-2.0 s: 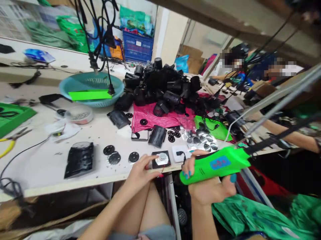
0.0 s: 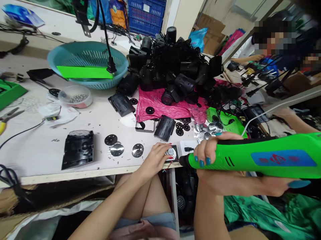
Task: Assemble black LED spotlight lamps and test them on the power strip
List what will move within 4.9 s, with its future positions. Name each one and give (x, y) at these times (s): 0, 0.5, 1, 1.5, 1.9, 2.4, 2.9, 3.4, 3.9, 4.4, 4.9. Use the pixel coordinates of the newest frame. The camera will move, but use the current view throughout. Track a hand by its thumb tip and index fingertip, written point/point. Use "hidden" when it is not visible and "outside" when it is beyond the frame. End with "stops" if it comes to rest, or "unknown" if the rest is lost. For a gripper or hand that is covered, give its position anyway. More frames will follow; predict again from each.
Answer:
green electric screwdriver: (253, 157) (222, 139) (240, 162) (252, 130) (228, 94) stops
round white LED module with wires: (171, 154) (169, 153) (170, 153) (169, 154) (169, 153) (169, 155) (185, 172) (181, 176) (178, 156) (169, 154) (168, 154)
left hand: (171, 155)/(175, 148) (172, 157)/(173, 146) (172, 155)/(173, 149) (172, 162)/(171, 144) (167, 164)/(168, 145) (166, 164)/(168, 145) (165, 164)/(169, 146) (166, 163)/(168, 157) (167, 164)/(169, 151) (167, 164)/(168, 147) (167, 165)/(168, 148)
right hand: (290, 175)/(224, 139) (224, 142)/(212, 128) (264, 174)/(227, 148) (262, 136)/(231, 123) (196, 140)/(211, 126) (174, 154)/(171, 148) (190, 174)/(192, 168) (190, 177)/(189, 171) (183, 157)/(183, 153) (172, 154)/(170, 151) (172, 155)/(169, 149)

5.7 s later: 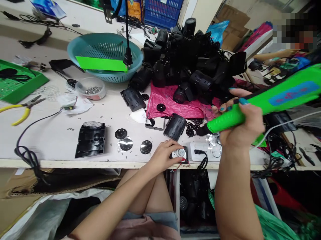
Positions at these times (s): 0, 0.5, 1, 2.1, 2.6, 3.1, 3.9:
green electric screwdriver: (266, 103) (225, 129) (213, 129) (214, 141) (288, 229) outside (259, 179)
left hand: (183, 159)/(184, 150) (183, 159)/(184, 150) (182, 158)/(183, 151) (177, 163)/(179, 152) (150, 138)/(153, 140) (173, 162)/(174, 164) (152, 149)/(154, 149)
right hand: (239, 103)/(237, 95) (246, 137)/(207, 126) (226, 131)/(190, 128) (255, 151)/(197, 130) outside/(237, 188) outside/(268, 192) (282, 193)/(222, 158)

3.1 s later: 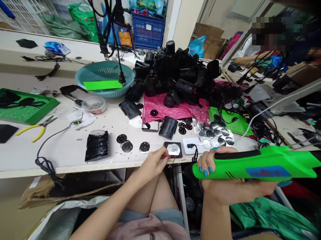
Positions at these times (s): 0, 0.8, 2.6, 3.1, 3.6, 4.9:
green electric screwdriver: (253, 165) (214, 146) (230, 142) (211, 130) (214, 70) (214, 70)
round white LED module with wires: (174, 149) (174, 149) (174, 147) (174, 148) (175, 149) (171, 172)
left hand: (167, 154)/(168, 155) (149, 146)/(151, 146) (171, 155)/(171, 136) (173, 154)/(172, 138) (171, 156)/(171, 141) (173, 180)/(181, 166)
right hand: (293, 185)/(220, 151) (229, 151)/(194, 137) (250, 148)/(211, 130) (221, 132)/(192, 123) (191, 135)/(200, 123) (175, 175)/(174, 169)

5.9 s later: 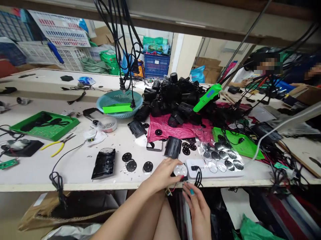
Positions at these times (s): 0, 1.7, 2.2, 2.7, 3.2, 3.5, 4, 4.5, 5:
black perforated disc: (159, 132) (160, 131) (159, 129) (165, 136) (180, 196) (180, 201) (182, 205) (185, 222) (180, 230)
left hand: (182, 177)/(184, 166) (160, 133)/(161, 132) (158, 132)/(162, 127) (165, 141)/(168, 131) (177, 207)/(185, 184) (178, 211)/(185, 187) (179, 217)/(186, 192) (175, 214)/(178, 182) (169, 210)/(175, 186)

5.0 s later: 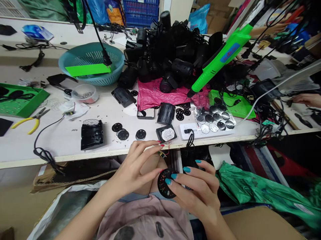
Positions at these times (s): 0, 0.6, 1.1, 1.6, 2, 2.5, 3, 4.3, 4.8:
green electric screwdriver: (221, 59) (221, 59) (221, 59) (221, 59) (221, 59) (221, 59) (221, 59) (221, 59) (203, 32)
black perforated disc: (168, 183) (182, 175) (173, 144) (170, 139) stops
left hand: (159, 169)/(163, 149) (163, 153)/(164, 134) (168, 144)/(173, 132) (169, 145)/(172, 132) (169, 145)/(171, 130) (168, 143)/(171, 130) (164, 141)/(173, 127) (170, 143)/(172, 133) (170, 143)/(172, 134)
right hand: (173, 185)/(167, 188) (181, 175)/(177, 174) (175, 146)/(173, 145) (172, 141)/(171, 138) (170, 139)/(174, 132) (169, 136)/(170, 127) (171, 137)/(170, 127) (178, 131)/(181, 124) (201, 49)/(210, 41)

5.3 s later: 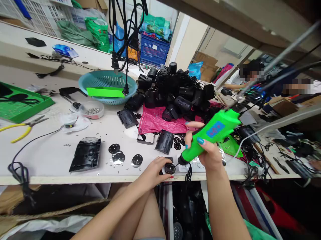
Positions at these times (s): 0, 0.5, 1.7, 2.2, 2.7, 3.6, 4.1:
green electric screwdriver: (210, 136) (237, 175) (210, 158) (211, 159) (218, 170) (216, 113) (216, 113)
round white LED module with wires: (168, 169) (169, 170) (168, 169) (168, 170) (170, 169) (175, 184) (168, 194)
black perforated disc: (170, 168) (170, 169) (170, 168) (170, 169) (171, 168) (171, 177) (170, 188)
left hand: (171, 176)/(173, 165) (172, 176)/(173, 165) (173, 176)/(174, 163) (173, 177)/(174, 165) (172, 175)/(173, 161) (175, 187)/(173, 173) (149, 182)/(147, 172)
right hand: (201, 139)/(193, 125) (265, 201)/(209, 156) (196, 165)/(199, 149) (182, 158)/(187, 158) (189, 154)/(194, 156) (184, 197)/(180, 190) (177, 202)/(175, 204)

